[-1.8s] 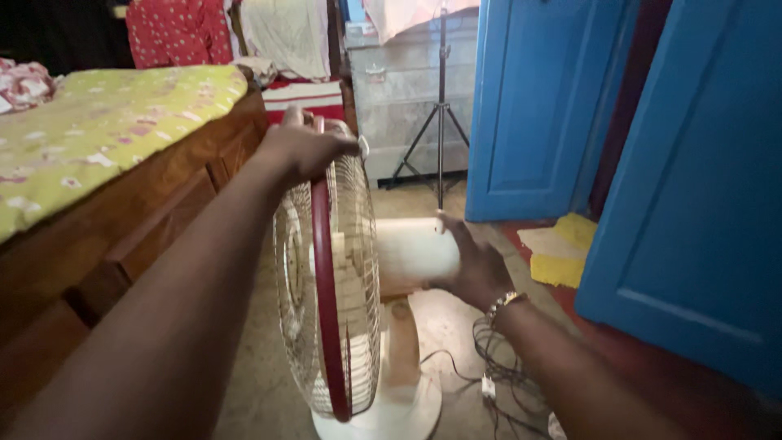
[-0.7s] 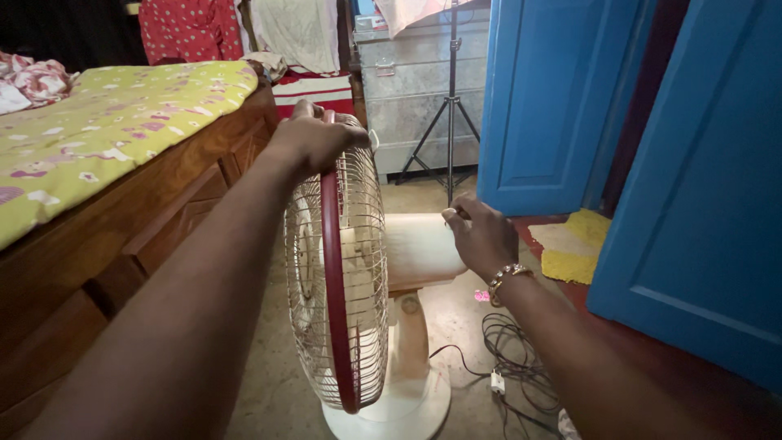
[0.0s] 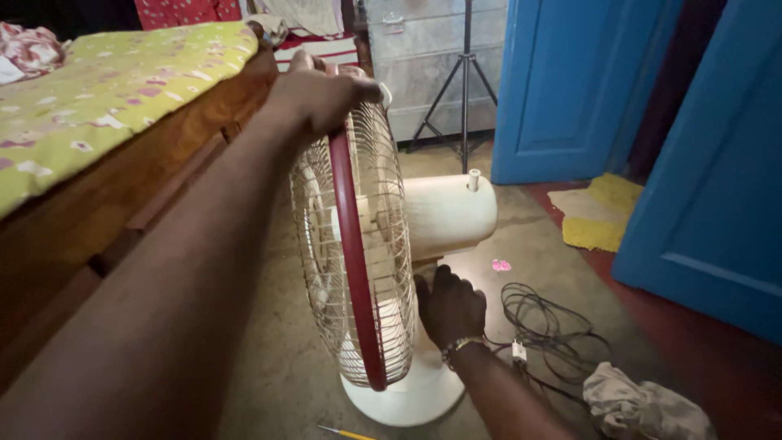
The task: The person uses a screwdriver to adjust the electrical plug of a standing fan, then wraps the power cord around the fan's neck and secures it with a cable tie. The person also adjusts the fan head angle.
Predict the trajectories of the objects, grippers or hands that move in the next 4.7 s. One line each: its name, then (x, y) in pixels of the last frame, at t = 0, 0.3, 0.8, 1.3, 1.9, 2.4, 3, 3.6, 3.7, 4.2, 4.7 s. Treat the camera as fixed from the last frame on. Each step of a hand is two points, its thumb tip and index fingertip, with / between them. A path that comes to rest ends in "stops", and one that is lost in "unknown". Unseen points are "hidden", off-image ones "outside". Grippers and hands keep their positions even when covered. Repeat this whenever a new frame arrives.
white fan with maroon-rimmed wire cage: (381, 238) (388, 238) (388, 234) (384, 236) (378, 238) (372, 232) (372, 232) (372, 232) (372, 232) (361, 219) (354, 212)
dark power cord with white plug: (542, 332) (542, 332) (542, 332) (542, 332) (551, 327) (548, 353) (543, 353) (533, 287) (538, 282) (501, 284) (496, 280)
left hand: (382, 92)/(334, 71) (381, 89)/(324, 78) (383, 94)/(311, 63) (377, 90)/(333, 65) (372, 72)/(348, 70) (526, 321)/(521, 251) (476, 267)/(478, 266) (455, 225)/(450, 226) (455, 213)/(450, 213) (452, 172)/(438, 172) (454, 187)/(450, 182)
right hand: (417, 281)/(441, 287) (424, 273)/(445, 286) (426, 271)/(447, 275) (439, 289)/(452, 306) (482, 353)/(489, 346) (485, 312)/(478, 291) (509, 262)/(512, 265) (477, 205)/(483, 196) (473, 194)/(477, 184) (461, 171)/(465, 175) (479, 179)/(465, 180)

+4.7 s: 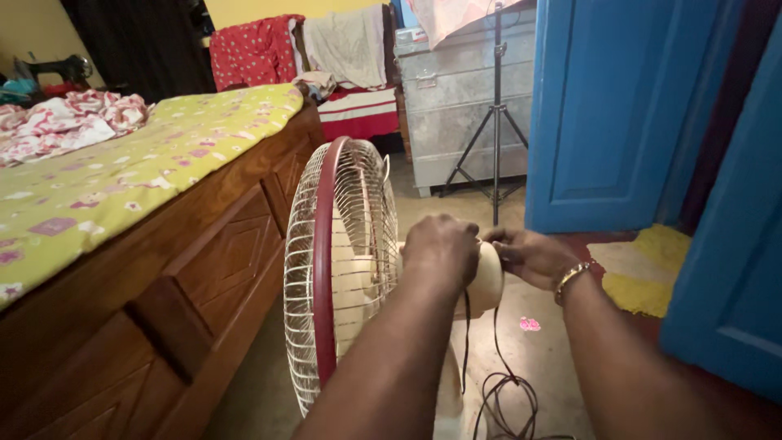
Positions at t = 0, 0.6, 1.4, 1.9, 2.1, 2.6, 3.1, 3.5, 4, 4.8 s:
white fan with maroon-rimmed wire cage: (367, 271) (370, 270) (375, 274) (377, 277) (380, 278) (374, 275) (382, 275) (384, 278) stops
dark power cord with white plug: (499, 357) (489, 404) (519, 424) (511, 384) (505, 383) (500, 375) (492, 395) (482, 368) (524, 414) (521, 355)
left hand: (467, 251)/(464, 244) (469, 293)/(457, 255) (478, 290)/(459, 257) (487, 284)/(462, 259) (489, 273)/(464, 254) (477, 291)/(465, 255) (477, 280)/(464, 252) (477, 274)/(462, 249) (483, 277)/(465, 253) (487, 284)/(478, 236)
right hand: (498, 240)/(485, 239) (466, 300)/(454, 299) (489, 318)/(493, 316) (490, 263)/(490, 249) (486, 244)/(484, 230) (488, 233)/(477, 235) (484, 329)/(483, 349) (491, 378)/(494, 375) (497, 318)/(496, 310) (489, 232)/(483, 239)

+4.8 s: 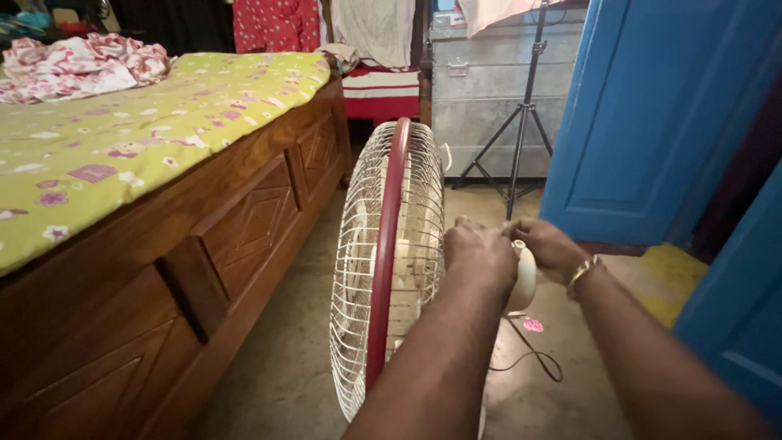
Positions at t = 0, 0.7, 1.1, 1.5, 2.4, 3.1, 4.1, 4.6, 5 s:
dark power cord with white plug: (532, 350) (498, 364) (507, 414) (519, 397) (524, 348) (554, 375) (537, 303) (519, 308) (502, 312)
left hand: (509, 279)/(504, 232) (502, 291)/(489, 246) (496, 292)/(486, 251) (499, 278)/(486, 245) (485, 315)/(489, 253) (489, 291)/(485, 243) (487, 301)/(482, 242) (490, 297)/(496, 217) (491, 302)/(488, 244)
right hand: (508, 228)/(501, 234) (475, 311)/(473, 303) (488, 366)/(486, 359) (518, 316)/(515, 309) (492, 253)/(484, 252) (480, 335)/(481, 330) (504, 223)/(507, 222) (499, 225)/(496, 229) (500, 231)/(494, 236)

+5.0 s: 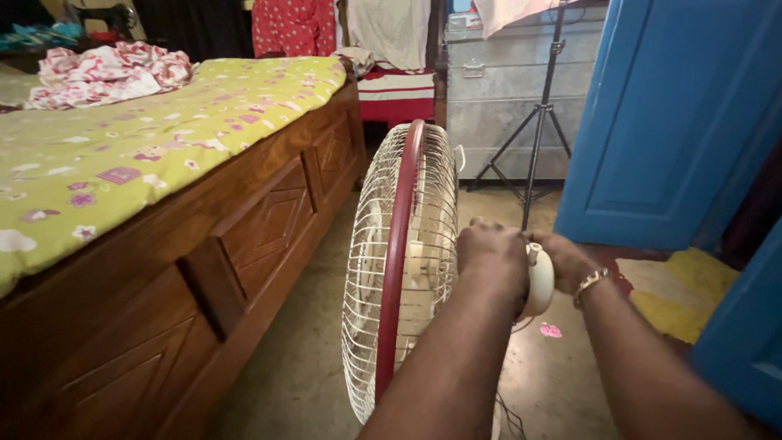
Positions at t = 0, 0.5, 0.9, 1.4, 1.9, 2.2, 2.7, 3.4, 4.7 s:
dark power cord with white plug: (522, 325) outside (521, 348) (586, 365) (526, 294) (516, 304) (525, 293) (499, 276) (495, 276)
left hand: (511, 317)/(508, 256) (525, 281)/(508, 253) (524, 290)/(509, 252) (510, 320)/(501, 266) (513, 316)/(512, 246) (516, 306)/(502, 255) (513, 302)/(505, 258) (499, 385)/(478, 344) (466, 332)/(454, 323)
right hand: (520, 240)/(513, 244) (485, 353)/(490, 352) (509, 347)/(515, 343) (530, 267)/(536, 256) (512, 229)/(523, 237) (495, 270)/(491, 272) (506, 338)/(504, 324) (498, 348)/(492, 339) (486, 341)/(482, 325)

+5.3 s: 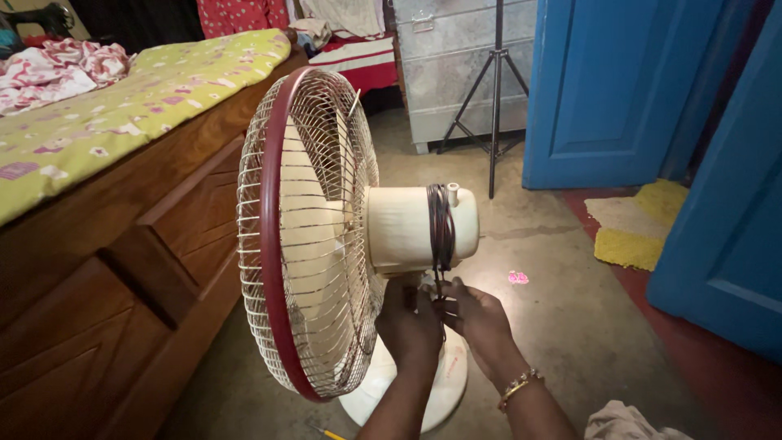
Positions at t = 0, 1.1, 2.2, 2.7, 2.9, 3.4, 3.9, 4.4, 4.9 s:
left hand: (421, 291)/(415, 283) (427, 295)/(431, 278) (431, 279)/(427, 274) (438, 282)/(433, 275) (444, 288)/(441, 277) (435, 293)/(437, 285) (446, 301)/(450, 290) (436, 295)/(437, 297) (444, 286)/(437, 282)
right hand: (455, 282)/(436, 290) (450, 286)/(446, 279) (447, 278)/(442, 274) (470, 276)/(460, 276) (462, 278)/(463, 274) (455, 300)/(459, 294) (458, 296)/(458, 287) (439, 285)/(448, 273) (463, 282)/(469, 272)

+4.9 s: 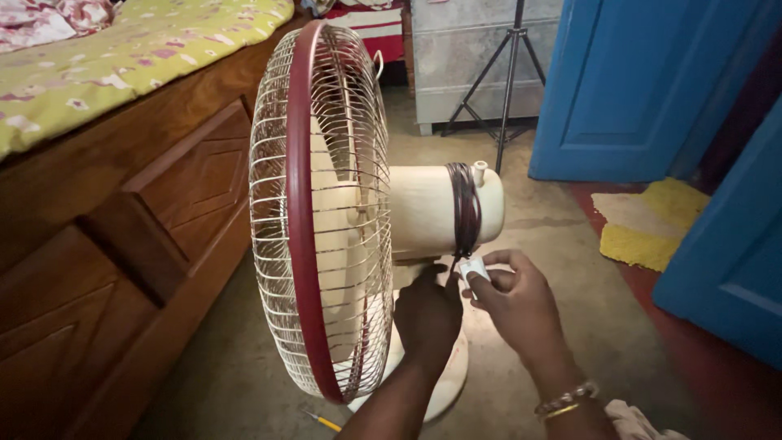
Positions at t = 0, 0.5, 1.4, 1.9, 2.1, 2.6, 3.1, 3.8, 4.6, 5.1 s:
white fan with maroon-rimmed wire cage: (369, 224) (369, 224) (369, 224) (369, 224) (369, 224) (369, 224) (369, 224) (353, 223) (338, 195) (349, 200)
left hand: (454, 276)/(445, 271) (463, 265)/(453, 238) (454, 287)/(445, 270) (453, 297)/(445, 280) (455, 301)/(452, 284) (457, 263)/(462, 274) (451, 258)/(455, 268) (460, 209)/(436, 141) (450, 227)/(431, 193) (460, 219)/(443, 189)
right hand: (476, 273)/(481, 263) (486, 267)/(470, 259) (460, 284)/(455, 267) (465, 272)/(466, 262) (458, 273)/(448, 274) (468, 261)/(457, 273) (459, 271)/(462, 281) (466, 270)/(445, 268) (469, 253)/(449, 261) (432, 318)/(431, 316)

